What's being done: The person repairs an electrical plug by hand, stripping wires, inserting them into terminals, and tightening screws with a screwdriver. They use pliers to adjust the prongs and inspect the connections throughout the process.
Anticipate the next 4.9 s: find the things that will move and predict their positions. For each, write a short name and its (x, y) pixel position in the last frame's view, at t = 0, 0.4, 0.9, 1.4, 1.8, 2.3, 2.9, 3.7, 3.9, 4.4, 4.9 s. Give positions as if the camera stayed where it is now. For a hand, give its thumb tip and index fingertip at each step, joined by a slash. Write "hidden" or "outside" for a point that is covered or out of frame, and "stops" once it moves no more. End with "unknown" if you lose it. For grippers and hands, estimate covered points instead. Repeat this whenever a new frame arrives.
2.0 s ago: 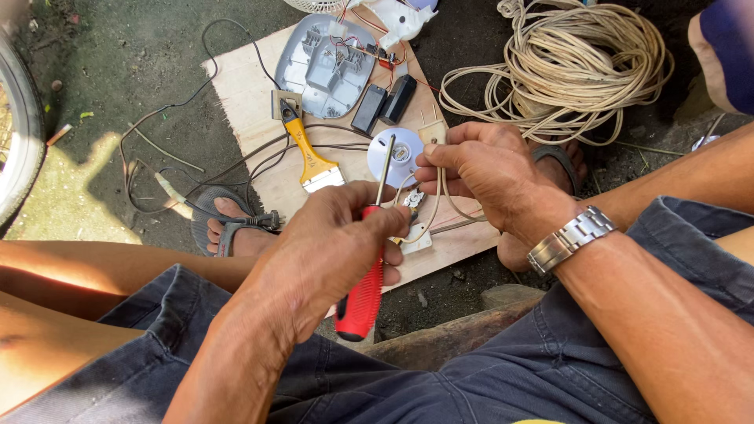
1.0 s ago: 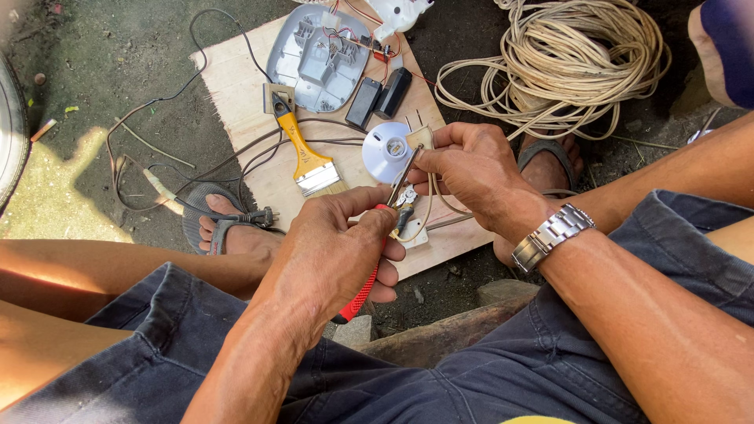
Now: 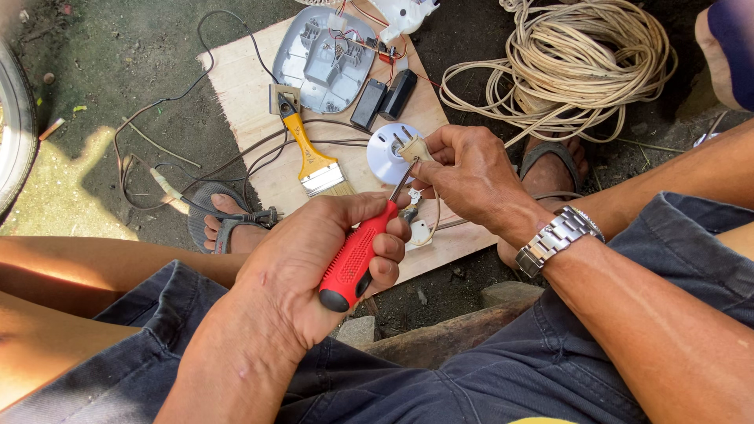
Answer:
red-handled screwdriver: (376, 226) (379, 218) (374, 212) (371, 212) (361, 197) (360, 202) (358, 198) (371, 214) (357, 202) stops
cream electrical plug with cord: (416, 152) (418, 158) (426, 160) stops
left hand: (388, 190)/(403, 198) (393, 215)/(388, 186) (370, 203)/(369, 220) (362, 184)/(370, 233) (383, 204)/(361, 194) (383, 210)/(367, 188) (375, 213)/(348, 190) (369, 201)/(363, 244) (367, 219)/(351, 209) (386, 212)/(361, 189) (393, 203)/(365, 187)
right hand: (418, 166)/(420, 158) (419, 169)/(425, 167) (424, 173)/(430, 174) (430, 171)/(433, 170) (427, 173)/(432, 168) (426, 175)/(431, 172) (426, 173)/(430, 172) (428, 176)/(432, 171) (426, 175)/(432, 170) (427, 174)/(430, 171) (430, 173)/(435, 166)

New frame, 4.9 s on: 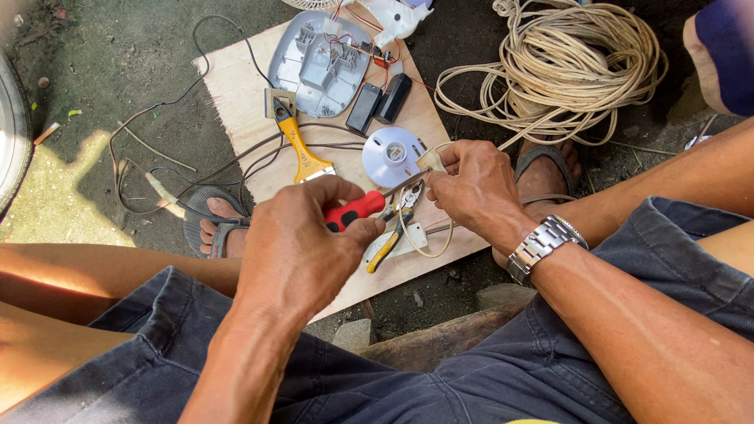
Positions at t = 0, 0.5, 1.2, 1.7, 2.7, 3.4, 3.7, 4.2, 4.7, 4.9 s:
red-handled screwdriver: (360, 208) (361, 207) (366, 205) (359, 200) (364, 212) (370, 221) (365, 217) (348, 178) (332, 117) (336, 115)
cream electrical plug with cord: (430, 163) (429, 162) (430, 160) (430, 162) (425, 159) (423, 156) (420, 151) (416, 146) (390, 139) (385, 137)
left hand: (393, 210)/(365, 193) (378, 214)/(364, 186) (350, 179)/(350, 203) (371, 198)/(345, 191) (354, 194)/(365, 238) (359, 212)/(375, 229) (351, 205)/(369, 226) (375, 185)/(369, 213) (375, 134)/(368, 140) (381, 144)/(366, 140)
right hand: (430, 178)/(434, 170) (427, 175)/(433, 171) (427, 175)/(434, 170) (428, 177)/(434, 174) (427, 174)/(428, 168) (427, 172)/(434, 164) (423, 163)/(435, 153) (421, 156)/(433, 145) (394, 161)/(392, 145) (396, 159)/(387, 144)

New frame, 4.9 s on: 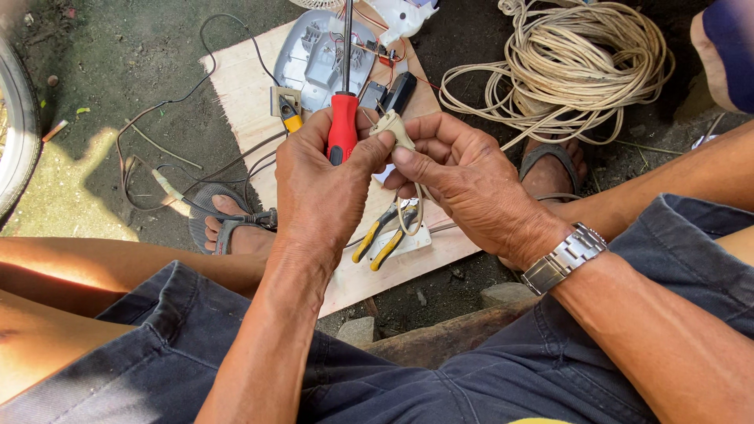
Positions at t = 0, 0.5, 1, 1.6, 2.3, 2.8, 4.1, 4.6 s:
red-handled screwdriver: (344, 107) (334, 103) (322, 153) (310, 116) (324, 140) (318, 107) stops
cream electrical plug with cord: (392, 130) (391, 126) (359, 145) (365, 141) (367, 151) (370, 146) (376, 117) (372, 120)
left hand: (388, 136)/(373, 132) (380, 122)/(369, 123) (342, 137)/(360, 148) (349, 126)/(355, 140) (348, 140)/(356, 153) (360, 124)/(359, 139) (350, 99)/(365, 115) (357, 99)/(356, 125)
right hand: (403, 152)/(394, 138) (396, 151)/(384, 132) (376, 171)/(370, 150) (390, 139)/(378, 156) (395, 164)/(382, 165) (391, 140)/(376, 161) (374, 131)/(392, 124) (372, 131)/(376, 143)

